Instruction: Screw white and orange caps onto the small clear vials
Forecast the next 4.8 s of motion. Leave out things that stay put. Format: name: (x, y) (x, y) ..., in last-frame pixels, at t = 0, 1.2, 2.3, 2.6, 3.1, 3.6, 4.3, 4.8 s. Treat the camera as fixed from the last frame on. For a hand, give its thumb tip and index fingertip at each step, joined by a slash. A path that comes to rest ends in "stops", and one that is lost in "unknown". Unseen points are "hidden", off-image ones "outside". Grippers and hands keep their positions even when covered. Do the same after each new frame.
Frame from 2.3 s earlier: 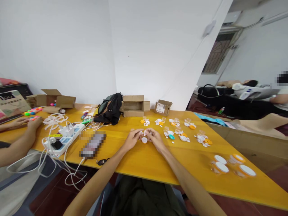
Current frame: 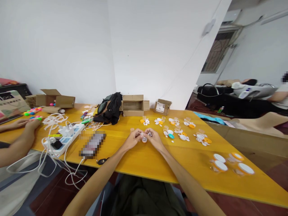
right hand: (142, 134)/(145, 134) (145, 131)/(143, 131) (143, 133)/(142, 131) (143, 133)/(142, 133) (144, 132)/(141, 132) (144, 133)/(139, 132) (143, 133)/(140, 133) (142, 133)/(142, 133)

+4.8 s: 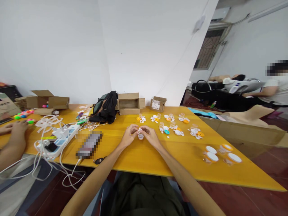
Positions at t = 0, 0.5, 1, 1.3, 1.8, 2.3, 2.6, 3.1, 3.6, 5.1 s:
left hand: (140, 132)/(138, 129) (139, 132)/(139, 131) (138, 132)/(139, 133) (138, 131)/(139, 133) (141, 137)/(141, 133) (139, 133)/(139, 134) (140, 133)/(140, 135) (140, 132)/(139, 134) (141, 138)/(141, 132) (140, 139)/(140, 137)
right hand: (139, 131)/(138, 131) (138, 131)/(138, 131) (139, 132)/(139, 132) (138, 131)/(138, 130) (141, 129)/(144, 129) (139, 132)/(139, 131) (139, 132)/(140, 132) (139, 132)/(140, 132) (140, 130)/(142, 130) (141, 132)/(140, 134)

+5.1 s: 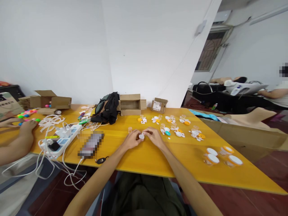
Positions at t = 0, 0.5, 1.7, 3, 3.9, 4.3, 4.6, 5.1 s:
left hand: (141, 140)/(141, 138) (141, 139)/(141, 136) (141, 139)/(140, 138) (141, 139)/(141, 137) (142, 135)/(141, 131) stops

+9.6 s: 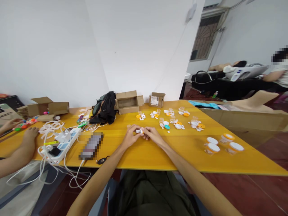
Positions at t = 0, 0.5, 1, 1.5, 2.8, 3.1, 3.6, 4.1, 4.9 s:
left hand: (143, 133)/(142, 131) (143, 133)/(142, 130) (143, 132)/(142, 130) (142, 131)/(141, 127) (139, 127)/(139, 133) (143, 132)/(141, 126) stops
right hand: (140, 129)/(142, 135) (141, 130)/(140, 130) (142, 128)/(141, 131) (142, 128)/(142, 131) (140, 132)/(142, 128) (141, 131)/(142, 128) (141, 131)/(141, 131) (140, 132)/(141, 130) (142, 128)/(143, 135)

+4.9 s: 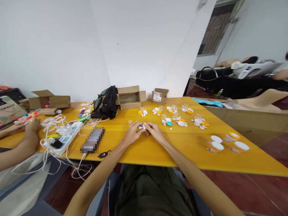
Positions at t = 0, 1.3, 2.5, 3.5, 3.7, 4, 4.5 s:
right hand: (143, 124)/(144, 130) (143, 129)/(141, 129) (143, 129)/(139, 129) (143, 128)/(140, 128) (143, 127)/(140, 129) (142, 128)/(140, 130) (144, 121)/(144, 122)

